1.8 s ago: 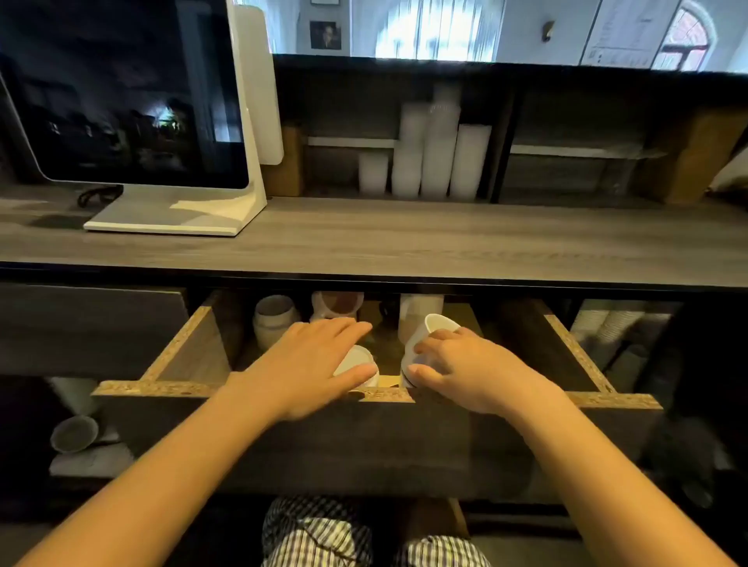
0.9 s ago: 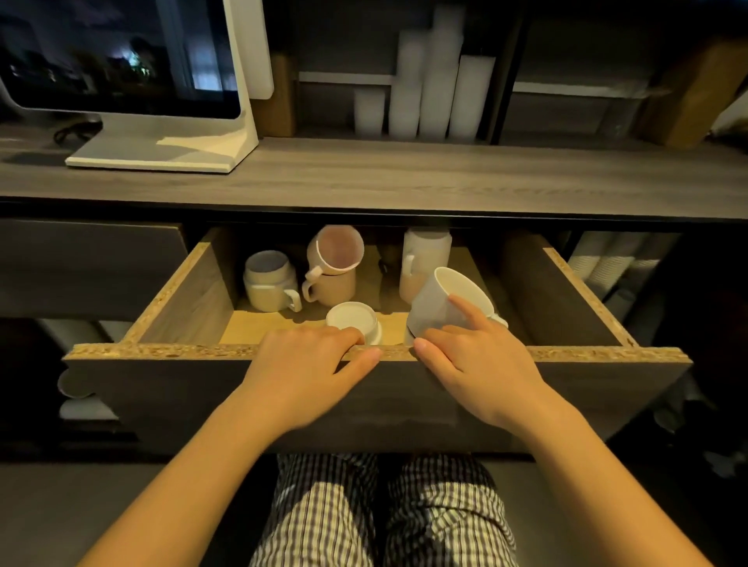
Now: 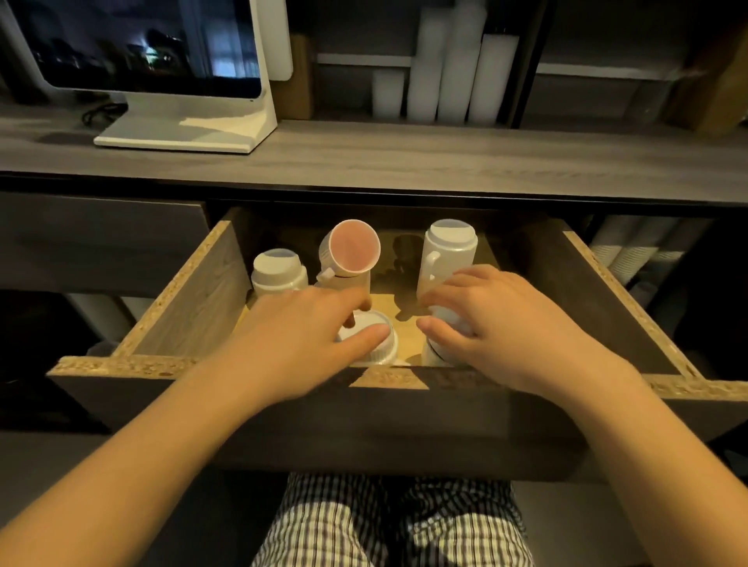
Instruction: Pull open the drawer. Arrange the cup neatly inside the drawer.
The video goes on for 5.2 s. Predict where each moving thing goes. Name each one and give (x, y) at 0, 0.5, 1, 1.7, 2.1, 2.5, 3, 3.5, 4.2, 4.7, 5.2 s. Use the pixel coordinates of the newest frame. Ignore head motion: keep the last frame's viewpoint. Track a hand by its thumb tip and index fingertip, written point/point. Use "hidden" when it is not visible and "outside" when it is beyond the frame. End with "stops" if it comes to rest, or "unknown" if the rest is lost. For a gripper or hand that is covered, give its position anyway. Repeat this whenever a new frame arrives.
pink ribbed mug: (349, 249) (349, 249) (349, 249) (332, 239) (371, 214) (474, 195) (516, 253) (503, 281) (510, 284) (506, 276) (506, 276)
white ribbed mug: (449, 248) (449, 248) (449, 248) (449, 248) (449, 248) (449, 248) (449, 248) (449, 248) (456, 240) (437, 202) (417, 185)
left hand: (396, 322)/(388, 296) (353, 236)/(345, 215) (325, 234)/(313, 221) (334, 240)/(333, 234) (369, 226)/(376, 206) (450, 223)/(459, 188) (463, 253)/(464, 212) (457, 256)/(459, 215) (466, 260)/(436, 222) (435, 215)/(415, 183) (406, 209)/(401, 185)
right hand: (409, 313)/(406, 295) (394, 248)/(395, 236) (358, 252)/(359, 221) (324, 258)/(344, 219) (370, 234)/(378, 185) (467, 213)/(466, 156) (506, 268)/(500, 224) (508, 303)/(491, 256) (496, 266)/(483, 239) (458, 214)/(442, 205) (424, 206)/(429, 165)

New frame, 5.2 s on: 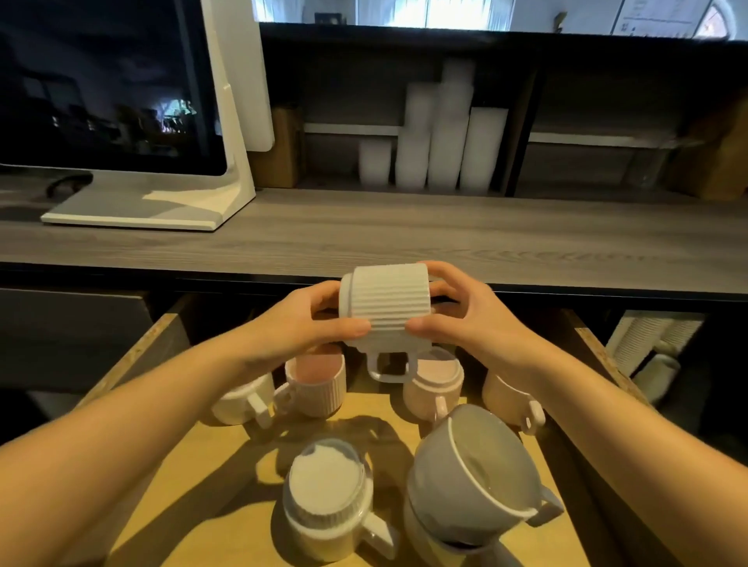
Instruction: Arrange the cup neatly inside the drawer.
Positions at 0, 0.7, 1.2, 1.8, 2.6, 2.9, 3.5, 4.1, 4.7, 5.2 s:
pink ribbed mug: (314, 383) (314, 383) (314, 383) (314, 383) (314, 383) (314, 383) (314, 383) (311, 388) (331, 375) (330, 379)
white ribbed mug: (386, 309) (320, 340) (259, 355) (228, 370) (245, 373) (239, 361) (240, 371) (246, 378) stops
large white mug: (243, 399) (236, 394) (192, 491) (184, 491) stops
left hand: (377, 328)/(376, 285) (244, 406)/(254, 349) (187, 518)/(225, 432) (192, 369)/(216, 354) (223, 372)/(238, 353) (217, 360)/(232, 333) (217, 370)/(233, 340) (266, 377)/(258, 340) (262, 373)/(259, 328) (261, 376)/(258, 331)
right hand: (401, 321)/(407, 267) (308, 350)/(324, 289) (236, 363)/(262, 311) (200, 382)/(229, 332) (245, 392)/(248, 343) (225, 373)/(250, 337) (233, 370)/(253, 342) (276, 373)/(312, 350) (310, 383)/(320, 352) (314, 388)/(315, 360)

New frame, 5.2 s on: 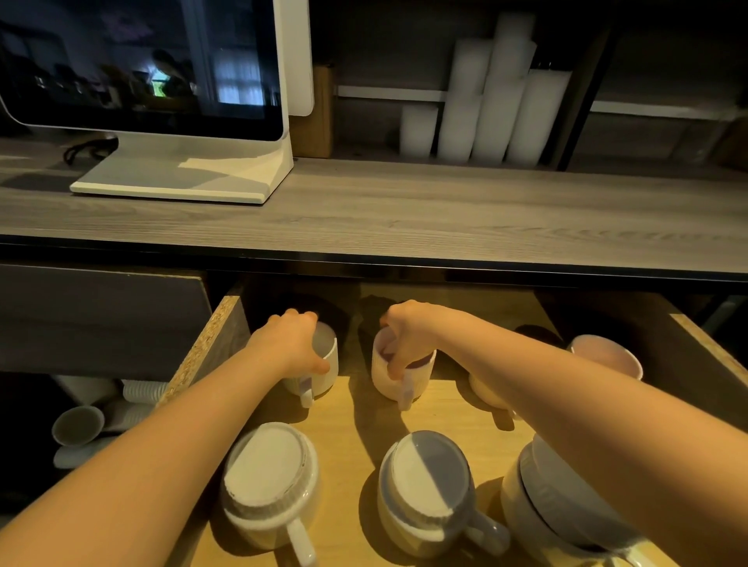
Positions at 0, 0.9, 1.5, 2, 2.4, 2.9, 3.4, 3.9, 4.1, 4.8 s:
large white mug: (271, 486) (271, 486) (274, 496) (295, 468) (395, 354) (384, 380) (292, 479) (286, 488) (292, 482) (284, 490)
left hand: (326, 362)/(316, 314) (348, 372)/(340, 320) (303, 524)/(317, 441) (306, 492)/(331, 410) (387, 391)/(389, 293) (363, 414)/(368, 326) (272, 451)/(281, 432) (270, 484)/(280, 431) (280, 498)/(291, 429) (284, 514)/(287, 428)
right hand: (383, 374)/(376, 344) (384, 368)/(377, 336) (412, 423)/(393, 380) (415, 412)/(402, 374) (418, 352)/(387, 291) (388, 385)/(374, 311) (277, 502)/(280, 413) (274, 498)/(280, 413) (307, 491)/(300, 412) (299, 496)/(296, 430)

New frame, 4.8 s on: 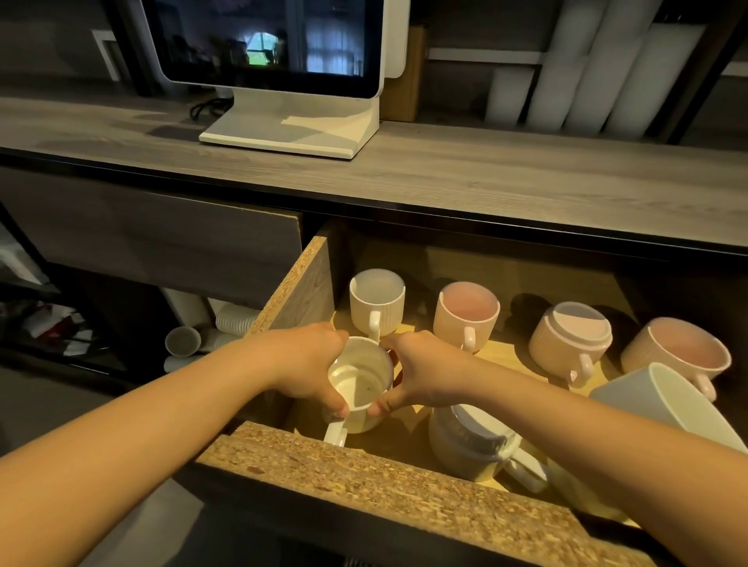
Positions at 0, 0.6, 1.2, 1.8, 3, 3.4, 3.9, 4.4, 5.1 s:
large white mug: (358, 383) (379, 384) stops
large white mug: (475, 440) (475, 440) (469, 432) (488, 341) (480, 365) (473, 400) (469, 409) (472, 422) (472, 422)
left hand: (350, 413)/(356, 352) (440, 376)/(448, 333) (427, 388)/(436, 347) (437, 391)/(469, 318) (507, 394)/(493, 307) (460, 371)/(457, 364) (442, 374)/(435, 373) (450, 360)/(440, 360) (596, 429)/(613, 381)
right hand: (363, 402)/(363, 355) (469, 395)/(459, 348) (456, 458)/(443, 383) (479, 359)/(473, 287) (492, 336)/(494, 351) (488, 363)/(484, 367) (486, 379)/(473, 368) (493, 355)/(478, 337) (686, 373)/(642, 340)

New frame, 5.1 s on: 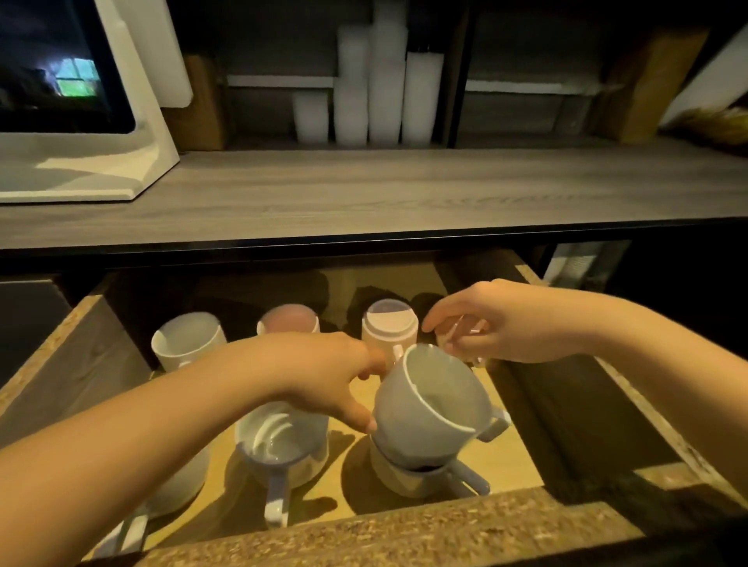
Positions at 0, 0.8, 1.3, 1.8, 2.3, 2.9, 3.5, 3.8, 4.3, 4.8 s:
large white mug: (430, 404) (426, 404) (494, 374) (508, 418) stops
large white mug: (415, 471) (415, 471) (415, 471) (415, 471) (415, 471) (414, 443) (404, 426) (402, 425) (404, 418) (404, 418)
left hand: (384, 421)/(404, 368) (404, 424)/(410, 370) (425, 433)/(429, 370) (422, 430)/(429, 377) (441, 408)/(423, 376) (464, 446)/(425, 384) (442, 440)/(432, 373) (438, 440)/(435, 368) (437, 412)/(437, 349) (358, 337)/(353, 300)
right hand: (434, 349)/(409, 327) (458, 446)/(391, 335) (483, 405)/(475, 306) (475, 436)/(484, 379) (489, 446)/(472, 372) (497, 446)/(469, 379) (490, 437)/(478, 376) (487, 436)/(476, 375) (472, 419)/(475, 365) (374, 341)/(377, 314)

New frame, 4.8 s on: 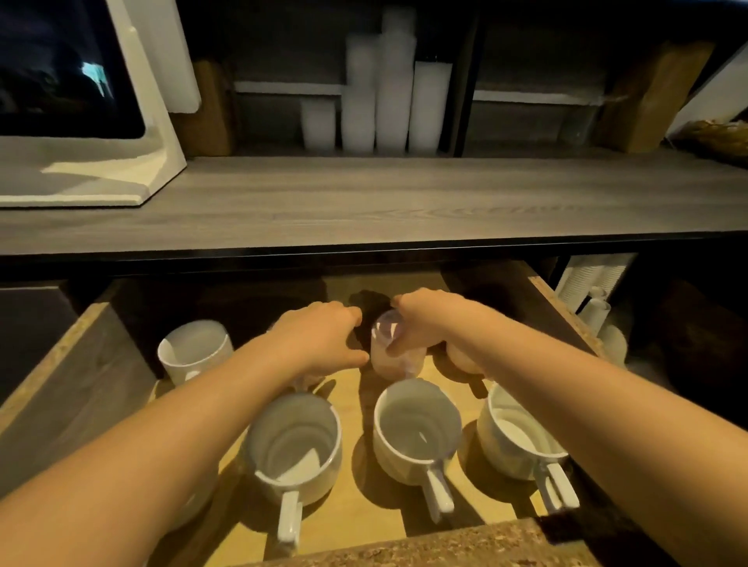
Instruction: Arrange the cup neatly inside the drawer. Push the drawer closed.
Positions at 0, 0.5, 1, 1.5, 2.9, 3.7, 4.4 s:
pink ribbed mug: (302, 376) (302, 376) (302, 376) (302, 376) (301, 348) (291, 368) (291, 368)
pink ribbed mug: (396, 346) (394, 348) (381, 306) (386, 306) (393, 335) stops
left hand: (370, 349)/(364, 310) (349, 347)/(342, 303) (379, 361)/(371, 287) (393, 333)/(371, 273) (316, 353)/(307, 307) (344, 333)/(339, 307) (359, 554)/(361, 452)
right hand: (385, 351)/(387, 324) (388, 359)/(386, 320) (392, 337)/(381, 259) (406, 327)/(393, 282) (403, 322)/(409, 315) (409, 316)/(408, 310) (403, 525)/(390, 493)

